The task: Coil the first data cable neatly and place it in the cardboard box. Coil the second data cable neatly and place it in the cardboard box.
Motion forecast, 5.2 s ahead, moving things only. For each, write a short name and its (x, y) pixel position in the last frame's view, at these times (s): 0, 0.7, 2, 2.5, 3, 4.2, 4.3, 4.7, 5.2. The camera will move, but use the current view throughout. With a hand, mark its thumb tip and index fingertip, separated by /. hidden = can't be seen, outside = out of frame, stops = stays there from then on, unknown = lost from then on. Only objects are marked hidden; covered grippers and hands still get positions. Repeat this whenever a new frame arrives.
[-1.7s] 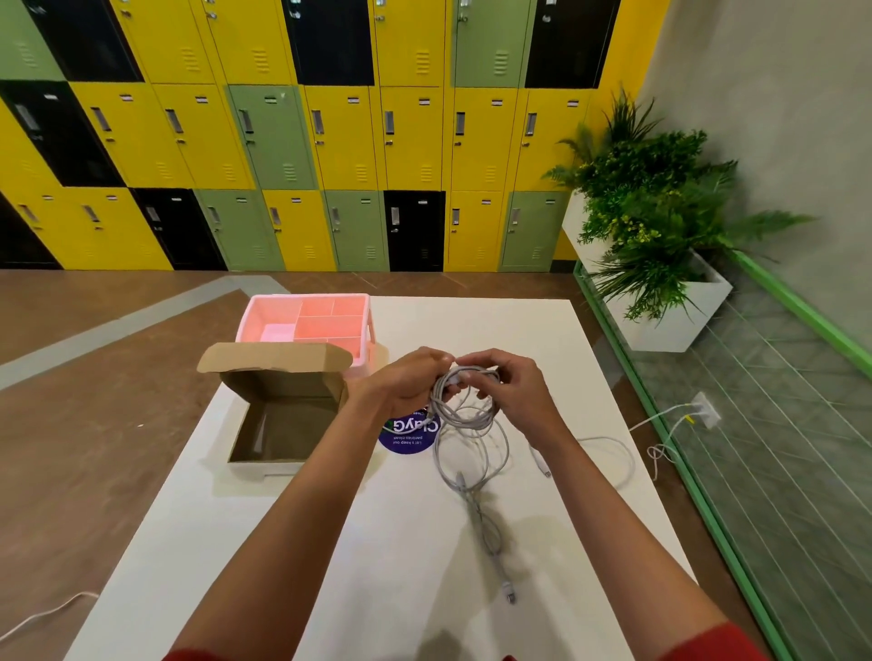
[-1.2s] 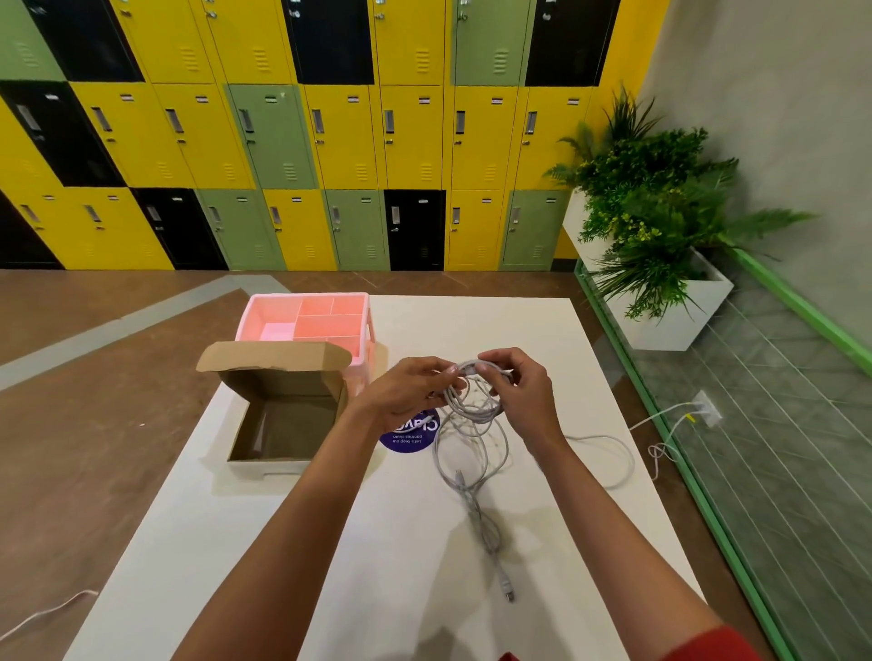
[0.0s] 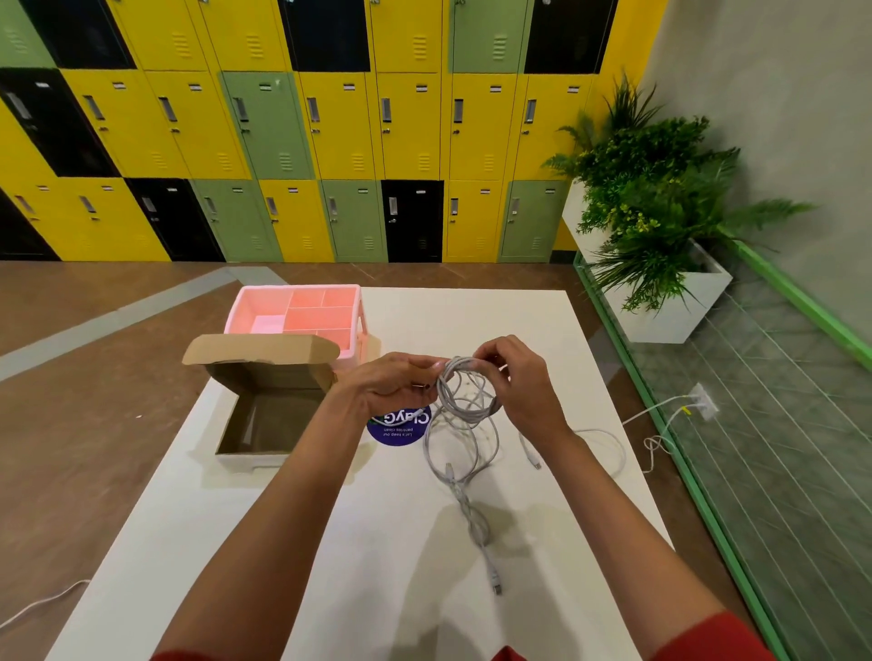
small coiled grey data cable: (467, 388) (492, 392) (301, 434) (258, 422) (255, 433) stops
long grey data cable: hidden hidden (488, 389) (488, 389) (488, 389) (463, 383) (458, 371) (456, 356) (462, 356)
left hand: (444, 373)/(458, 368) (473, 374)/(474, 365) (278, 429)/(281, 431) (214, 441)/(220, 425) (219, 437)/(221, 422) (427, 385)/(432, 379) (426, 371)/(433, 367) (430, 346)/(435, 346) (415, 343)/(417, 365)
right hand: (471, 362)/(477, 360) (489, 375)/(497, 373) (320, 440)/(329, 429) (279, 418)/(288, 414) (283, 423)/(286, 421) (472, 392)/(461, 389) (474, 378)/(464, 366) (450, 343)/(450, 341) (465, 344)/(458, 334)

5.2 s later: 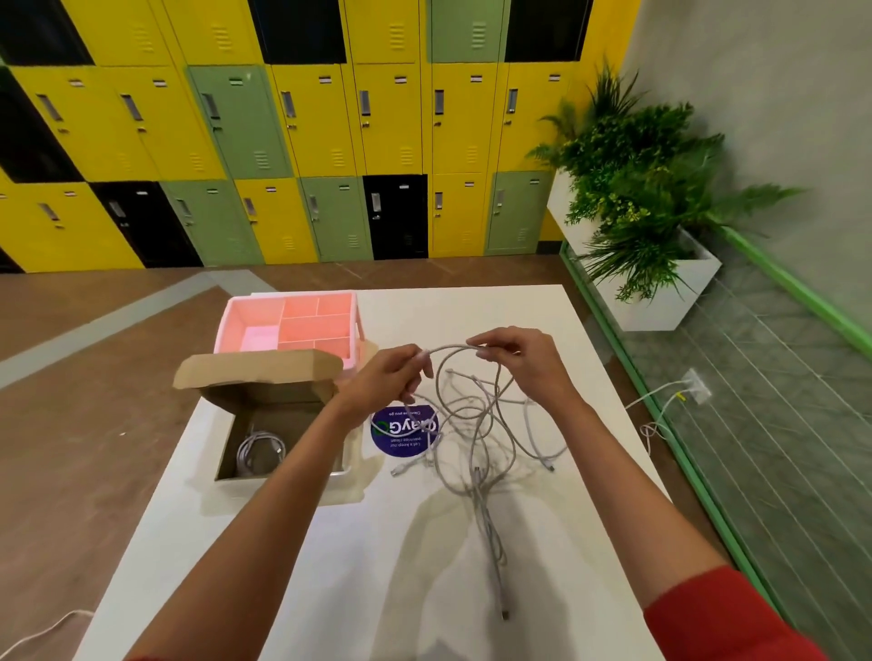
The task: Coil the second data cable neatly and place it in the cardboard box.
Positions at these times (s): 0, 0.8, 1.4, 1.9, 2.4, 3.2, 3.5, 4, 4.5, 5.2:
long grey data cable: (470, 361) (475, 354) (471, 360) (472, 373) (470, 359) (445, 349) (445, 337) (453, 309) (459, 342) (492, 389)
tangle of loose grey cables: (473, 457) (473, 457) (464, 459) (468, 461) (469, 463) (450, 466) (449, 463) (440, 459) (446, 461) (446, 461)
left hand: (426, 354)/(429, 377) (441, 299)/(455, 325) (430, 297)/(446, 318) (440, 344)/(450, 353) (428, 327)/(451, 344) (442, 314)/(453, 334) (443, 296)/(454, 315) (440, 237)/(456, 257) (438, 291)/(449, 311) (465, 343)/(480, 378)
right hand: (479, 352)/(470, 342) (458, 395)/(461, 397) (439, 420)/(446, 429) (443, 408)/(449, 416) (460, 396)/(458, 399) (452, 460)/(466, 451) (452, 433)/(473, 422) (428, 417)/(435, 406) (489, 369)/(475, 385) (537, 354)/(529, 343)

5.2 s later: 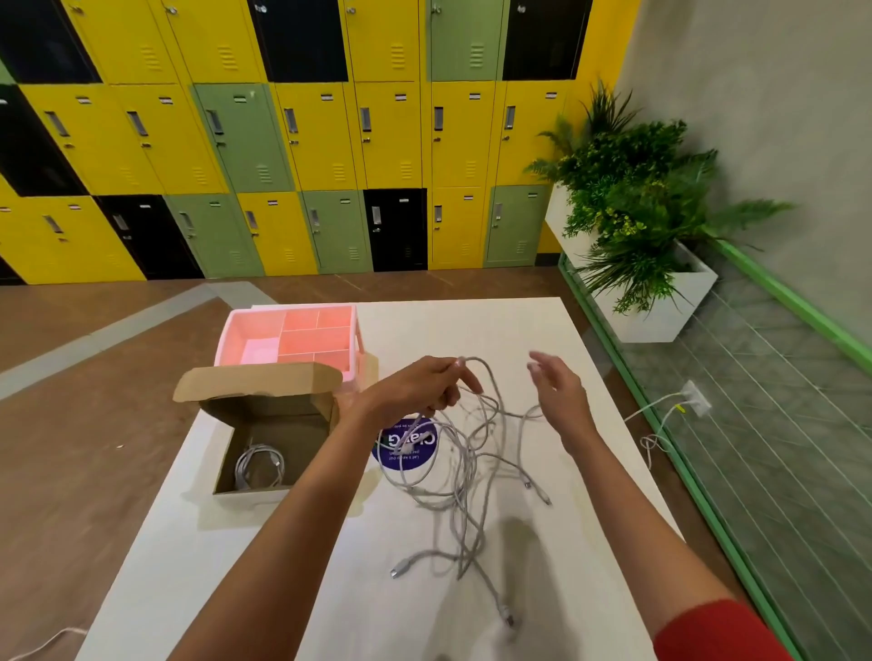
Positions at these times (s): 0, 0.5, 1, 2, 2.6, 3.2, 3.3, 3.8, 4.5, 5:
long grey data cable: (490, 402) (517, 375) (516, 381) (480, 407) (499, 401) (466, 379) (456, 382) (456, 380) (443, 358) (419, 366)
left hand: (463, 357)/(478, 392) (443, 361)/(451, 388) (419, 338)/(453, 346) (443, 363)/(450, 365) (451, 378)/(458, 407) (429, 342)/(426, 377) (439, 345)/(432, 378) (440, 341)/(438, 366) (418, 311)/(451, 299) (420, 317)/(432, 297)
right hand: (534, 367)/(526, 357) (505, 327)/(497, 339) (507, 342)/(504, 362) (468, 384)/(469, 383) (480, 395)/(481, 387) (481, 351)/(477, 374) (474, 351)/(472, 373) (468, 333)/(472, 369) (450, 389)/(447, 417) (421, 406)/(432, 438)

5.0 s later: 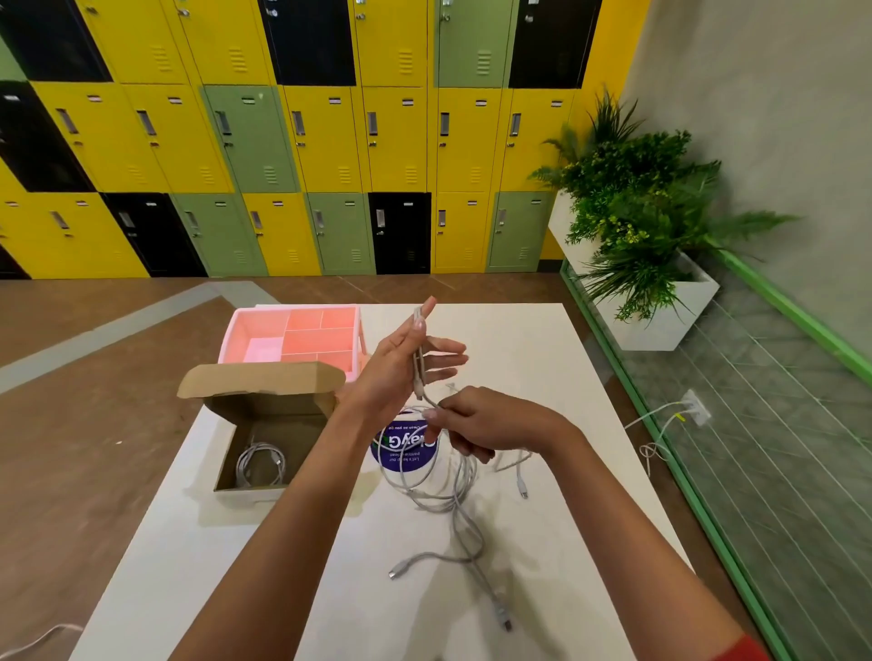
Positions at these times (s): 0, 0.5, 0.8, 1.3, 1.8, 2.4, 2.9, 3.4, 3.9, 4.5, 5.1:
long grey data cable: (422, 368) (443, 396) (459, 392) (459, 393) (447, 369) (453, 367) (450, 368) (442, 360) (429, 365) (448, 404) (466, 400)
left hand: (425, 319)/(437, 299) (459, 372)/(486, 369) (449, 357)/(482, 380) (452, 356)/(448, 384) (438, 335)/(428, 355) (437, 337)/(431, 365) (433, 336)/(440, 358) (420, 315)/(452, 299) (439, 332)/(445, 307) (467, 392)/(492, 380) (465, 364)/(457, 395)
right hand: (424, 407)/(434, 439) (455, 352)/(470, 359) (464, 336)/(474, 341) (463, 326)/(466, 367) (469, 346)/(459, 353) (474, 326)/(460, 338) (483, 321)/(467, 334) (454, 399)/(445, 416) (444, 410)/(447, 439) (466, 367)/(487, 380) (479, 335)/(477, 356)

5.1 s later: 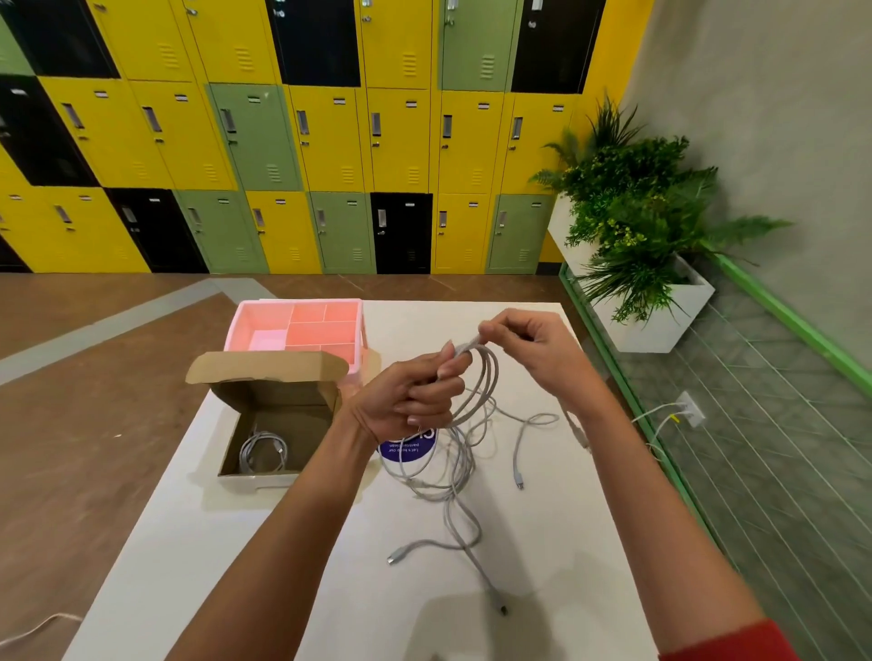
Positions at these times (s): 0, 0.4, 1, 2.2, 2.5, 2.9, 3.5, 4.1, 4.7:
long grey data cable: (466, 384) (460, 379) (473, 360) (476, 382) (474, 385) (476, 384) (482, 383) (478, 380) (471, 363)
left hand: (467, 349)/(459, 378) (454, 342)/(448, 362) (446, 331)/(459, 358) (470, 345)/(463, 371) (470, 349)/(463, 375) (476, 348)/(471, 373) (476, 347)/(476, 371) (471, 346)/(469, 369) (454, 331)/(460, 356)
right hand: (480, 323)/(477, 344) (491, 343)/(483, 380) (500, 326)/(496, 357) (518, 312)/(508, 317) (501, 317)/(506, 305) (489, 335)/(492, 330) (483, 341)/(479, 330) (472, 364)/(483, 354) (489, 369)/(508, 333)

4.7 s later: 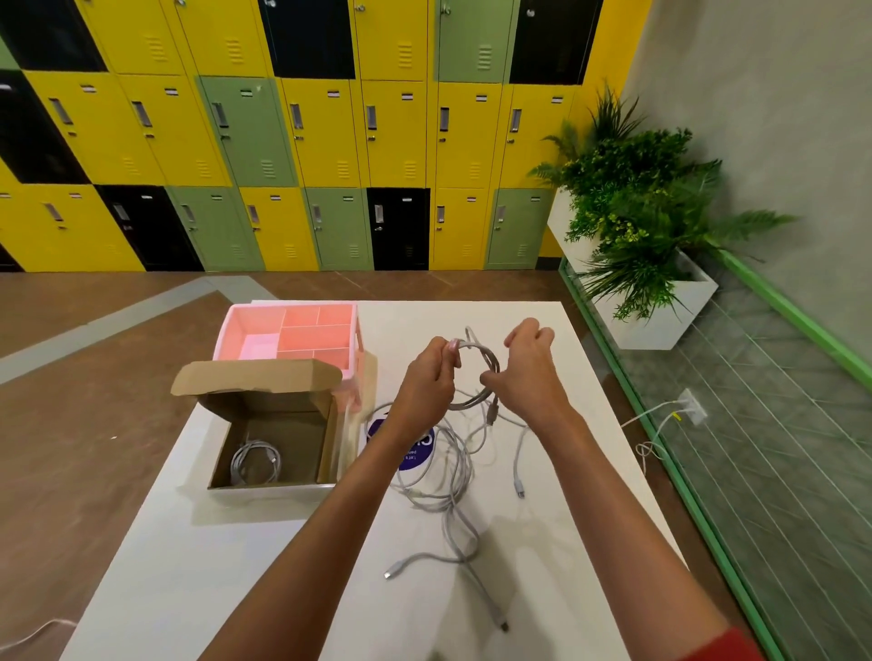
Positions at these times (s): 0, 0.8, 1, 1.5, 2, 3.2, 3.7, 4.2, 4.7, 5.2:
long grey data cable: (469, 373) (439, 368) (450, 368) (463, 387) (467, 369) (464, 362) (460, 369) (459, 366) (461, 371) (455, 366)
left hand: (451, 340)/(457, 366) (418, 333)/(424, 357) (432, 337)/(435, 356) (447, 346)/(457, 366) (443, 328)/(460, 354) (468, 326)/(460, 340) (456, 330)/(455, 351) (450, 324)/(442, 344) (452, 328)/(474, 357) (451, 330)/(451, 353)
right hand: (488, 379)/(508, 341) (478, 390)/(460, 383) (509, 360)/(479, 358) (522, 295)/(520, 314) (505, 341)/(495, 356) (489, 345)/(491, 331) (486, 338)/(478, 335) (478, 340)/(471, 339) (488, 327)/(478, 331) (492, 338)/(482, 339)

